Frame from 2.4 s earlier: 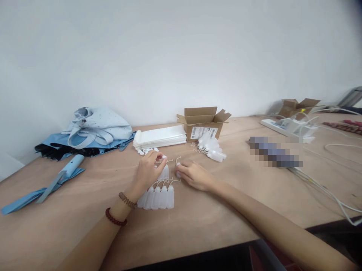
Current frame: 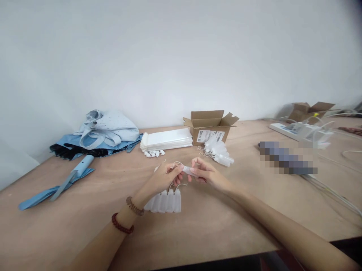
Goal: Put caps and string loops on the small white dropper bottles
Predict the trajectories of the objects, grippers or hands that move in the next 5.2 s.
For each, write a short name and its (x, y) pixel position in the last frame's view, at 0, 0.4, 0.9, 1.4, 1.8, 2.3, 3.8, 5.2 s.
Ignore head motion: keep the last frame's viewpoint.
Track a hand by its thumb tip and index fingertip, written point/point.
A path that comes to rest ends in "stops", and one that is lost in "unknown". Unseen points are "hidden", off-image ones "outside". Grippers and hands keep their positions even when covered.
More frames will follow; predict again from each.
small white dropper bottle: (188, 171) (188, 166) (188, 168) (188, 167) (187, 168) (189, 168) (218, 141) hidden
left hand: (184, 166)/(182, 177) (183, 165)/(182, 173) (185, 167)/(181, 178) (184, 166)/(183, 177) (183, 170)/(183, 173) (184, 165)/(178, 178) (147, 157)/(150, 154) (148, 157)/(149, 156)
right hand: (190, 168)/(195, 169) (192, 164)/(191, 169) (193, 164)/(191, 171) (193, 164)/(192, 171) (192, 162)/(199, 174) (189, 167)/(190, 172) (221, 143)/(220, 138) (202, 148)/(198, 149)

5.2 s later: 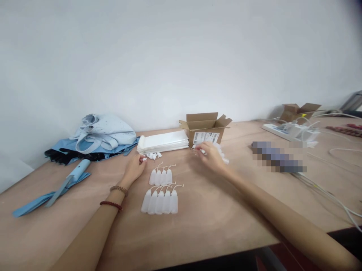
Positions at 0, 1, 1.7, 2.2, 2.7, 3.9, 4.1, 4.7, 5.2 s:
small white dropper bottle: (174, 202) (180, 194) (178, 166) (178, 168) (177, 173) (183, 167) (183, 168) (185, 168) (187, 170)
small white bottle cap: (144, 160) (166, 161) (174, 161) (176, 161) (174, 163) (176, 165) (177, 167) (177, 167) (179, 171)
left hand: (146, 160)/(146, 159) (167, 161)/(165, 162) (174, 163)/(174, 160) (177, 164)/(174, 161) (176, 163)/(176, 164) (176, 166)/(177, 161) (178, 167)/(179, 168) (180, 167)/(179, 174) (181, 173)/(181, 175)
right hand: (198, 149)/(194, 151) (177, 197)/(181, 197) (186, 178)/(179, 181) (182, 177)/(183, 179) (181, 178)/(185, 180) (185, 164)/(191, 164) (186, 163)/(189, 164) (188, 159)/(192, 166) (188, 160)/(192, 167)

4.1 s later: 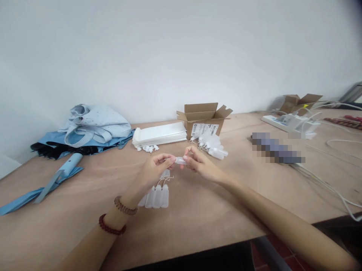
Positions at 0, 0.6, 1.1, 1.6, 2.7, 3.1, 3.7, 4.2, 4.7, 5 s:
small white dropper bottle: (180, 161) (182, 160) (184, 163) (181, 159) (179, 162) (180, 163) (194, 148) (202, 130) (203, 132) hidden
small white bottle cap: (174, 160) (175, 160) (176, 164) (173, 162) (173, 163) (174, 163) (188, 148) hidden hidden hidden
left hand: (175, 159)/(176, 161) (177, 160)/(176, 167) (178, 166)/(179, 168) (174, 157)/(176, 168) (174, 161)/(175, 168) (167, 158)/(168, 161) (137, 153)/(143, 150) stops
right hand: (184, 155)/(187, 157) (185, 151)/(190, 159) (185, 152)/(190, 160) (184, 159)/(183, 157) (182, 159)/(185, 162) (181, 155)/(190, 162) (196, 148)/(193, 147) (204, 131)/(201, 129) (208, 132)/(204, 129) (199, 138)/(195, 134)

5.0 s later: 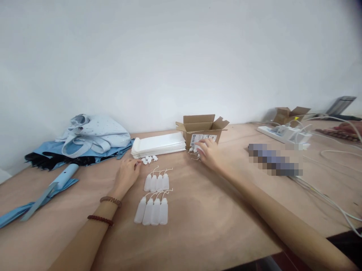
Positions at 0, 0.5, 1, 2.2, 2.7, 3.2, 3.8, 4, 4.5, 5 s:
small white dropper bottle: (166, 181) (166, 181) (171, 177) (176, 176) (178, 173) (180, 172) (177, 172) stops
small white bottle cap: (140, 161) (137, 163) (147, 162) (169, 174) (171, 171) (172, 171) (170, 173) (169, 174) (172, 175) (172, 176)
left hand: (139, 163)/(141, 162) (138, 165)/(140, 164) (148, 163)/(146, 162) (169, 175)/(168, 184) (171, 170)/(174, 176) (174, 176)/(176, 173) (171, 170)/(171, 181) (173, 175)/(175, 179) (175, 175)/(173, 182) (174, 175)/(173, 186)
right hand: (198, 149)/(194, 145) (166, 191)/(164, 189) (169, 185)/(167, 185) (184, 175)/(182, 179) (181, 168)/(183, 172) (184, 165)/(184, 170) (179, 177)/(178, 174) (181, 174)/(177, 175) (180, 176)/(176, 175) (181, 174)/(177, 179)

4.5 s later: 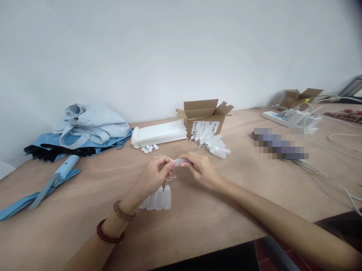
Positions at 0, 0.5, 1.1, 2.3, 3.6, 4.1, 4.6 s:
small white dropper bottle: (180, 163) (179, 162) (180, 162) (180, 163) (213, 136) hidden hidden
small white bottle cap: hidden hidden hidden hidden (146, 151) (141, 150) (160, 154)
left hand: (177, 162)/(175, 169) (175, 162)/(175, 173) (177, 161)/(173, 174) (176, 164)/(175, 175) (139, 153)/(146, 152) (142, 151)/(142, 146) (161, 156)/(162, 152)
right hand: (182, 163)/(177, 163) (182, 160)/(178, 166) (182, 158)/(181, 168) (182, 156)/(187, 169) (212, 137)/(209, 134) (189, 158)/(186, 159) (173, 201)/(174, 201)

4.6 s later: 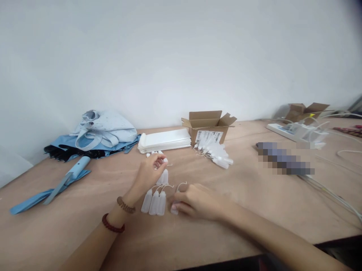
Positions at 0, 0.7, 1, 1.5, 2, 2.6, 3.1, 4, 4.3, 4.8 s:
small white dropper bottle: (175, 205) (180, 171) (179, 171) (182, 173) stops
small white bottle cap: (165, 160) (175, 167) (176, 167) (176, 171) stops
left hand: (166, 162)/(167, 158) (178, 169)/(176, 166) (177, 171)/(180, 166) (179, 170)/(181, 171) (178, 172)/(181, 170) (181, 172)/(182, 170) (181, 171)/(183, 175) (180, 169)/(176, 179) (181, 172)/(181, 175) (180, 168)/(178, 179)
right hand: (175, 208)/(176, 208) (187, 182)/(176, 177) (189, 184)/(177, 181) (191, 176)/(179, 176) (186, 172)/(185, 171) (186, 170)/(186, 169) (186, 170)/(188, 168) (186, 174)/(185, 172) (186, 166)/(186, 176) (186, 168)/(183, 175)

